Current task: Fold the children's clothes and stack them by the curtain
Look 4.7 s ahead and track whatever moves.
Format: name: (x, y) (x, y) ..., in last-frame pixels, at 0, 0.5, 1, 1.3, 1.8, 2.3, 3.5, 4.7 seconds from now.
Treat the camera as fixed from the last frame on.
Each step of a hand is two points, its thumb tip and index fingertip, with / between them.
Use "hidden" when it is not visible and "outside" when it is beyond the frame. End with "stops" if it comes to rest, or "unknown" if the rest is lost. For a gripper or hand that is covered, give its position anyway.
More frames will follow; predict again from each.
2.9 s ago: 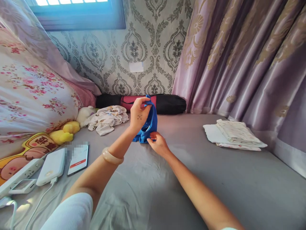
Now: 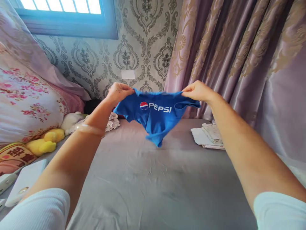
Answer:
blue Pepsi T-shirt: (156, 116) (155, 126) (160, 116) (161, 114) (161, 127) (157, 155) (156, 160) (156, 159)
right hand: (180, 95)/(181, 97) (179, 95)/(181, 96) (190, 86)/(190, 90) (200, 78)/(197, 81) (242, 71)/(229, 71) (183, 115)/(183, 116) (170, 132)/(172, 132) (184, 134)/(186, 135)

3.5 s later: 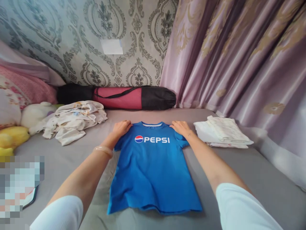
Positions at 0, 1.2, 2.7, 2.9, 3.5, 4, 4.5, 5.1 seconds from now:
left hand: (133, 125)/(131, 126) (115, 129)/(116, 128) (141, 121)/(140, 121) (129, 121)/(125, 125) (118, 126)/(118, 126) (115, 138)/(112, 135) (117, 197)/(114, 180) (119, 194)/(118, 180)
right hand: (169, 126)/(172, 126) (186, 129)/(188, 129) (162, 122)/(162, 122) (177, 124)/(176, 124) (182, 128)/(183, 124) (181, 138)/(180, 134) (191, 192)/(189, 181) (199, 192)/(186, 179)

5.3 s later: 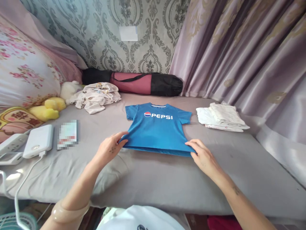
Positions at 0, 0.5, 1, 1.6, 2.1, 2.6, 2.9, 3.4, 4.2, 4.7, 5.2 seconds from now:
left hand: (128, 141)/(129, 138) (125, 134)/(125, 137) (136, 128)/(133, 133) (135, 134)/(129, 137) (135, 136)/(125, 144) (135, 137)/(126, 143) (134, 138)/(126, 143) (134, 140)/(127, 144) (130, 149)/(130, 135) (125, 149)/(131, 138) (120, 149)/(127, 141)
right hand: (194, 153)/(185, 145) (190, 154)/(188, 157) (170, 131)/(174, 124) (173, 134)/(177, 126) (190, 122)/(189, 129) (187, 120)/(188, 119) (188, 121)/(189, 120) (190, 151)/(189, 148) (190, 155)/(190, 155) (195, 154)/(190, 148) (196, 156)/(187, 152)

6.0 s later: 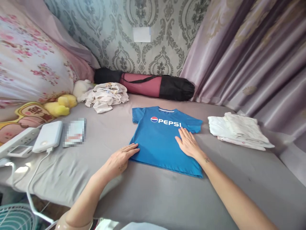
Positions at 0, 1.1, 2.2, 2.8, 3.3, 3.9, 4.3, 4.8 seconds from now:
left hand: (124, 158)/(139, 150) (186, 140)/(191, 142) (199, 119)/(198, 120) (174, 109)/(173, 109) unknown
right hand: (177, 138)/(179, 129) (195, 143)/(195, 149) (195, 154)/(199, 163) (189, 160)/(184, 151) (187, 171)/(175, 155) (187, 169)/(174, 159) (184, 163)/(174, 157) (182, 153)/(182, 140)

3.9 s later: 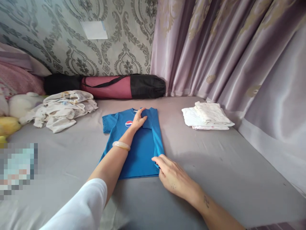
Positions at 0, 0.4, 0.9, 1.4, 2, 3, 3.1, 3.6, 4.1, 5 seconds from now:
left hand: (147, 117)/(146, 109) (148, 118)/(147, 110) (146, 119)/(147, 111) (145, 116)/(145, 111) (143, 116)/(144, 112) (141, 115)/(141, 110) (138, 115)/(139, 110) (132, 117)/(133, 112) (131, 124)/(132, 122) (106, 157)/(102, 159)
right hand: (165, 169)/(152, 163) (160, 165)/(150, 161) (159, 154)/(158, 140) (151, 140)/(154, 127) (158, 111)/(155, 109) (157, 109)/(156, 106) (151, 110)/(153, 106) (143, 119)/(147, 113) (149, 130)/(153, 122) (145, 158)/(147, 143)

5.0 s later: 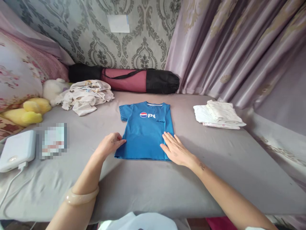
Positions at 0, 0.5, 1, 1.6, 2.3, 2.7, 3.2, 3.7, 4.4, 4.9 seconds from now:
blue Pepsi T-shirt: (146, 130) (146, 130) (146, 130) (142, 133) (146, 130) (147, 131) (150, 131) (155, 131) stops
left hand: (125, 140)/(121, 142) (125, 137)/(122, 137) (123, 133)/(122, 131) (125, 133)/(125, 132) (125, 135)/(125, 135) (127, 136)/(126, 138) (134, 138)/(133, 138) (142, 144)/(143, 142) (145, 143)/(146, 144) (143, 147)/(146, 138)
right hand: (161, 145)/(161, 133) (154, 119)/(159, 114) (155, 108)/(161, 103) (138, 109)/(140, 105) (121, 112)/(122, 110) (125, 109)/(125, 110) (141, 102)/(138, 101) (152, 107)/(151, 105) (155, 110)/(154, 107) (153, 111)/(153, 103)

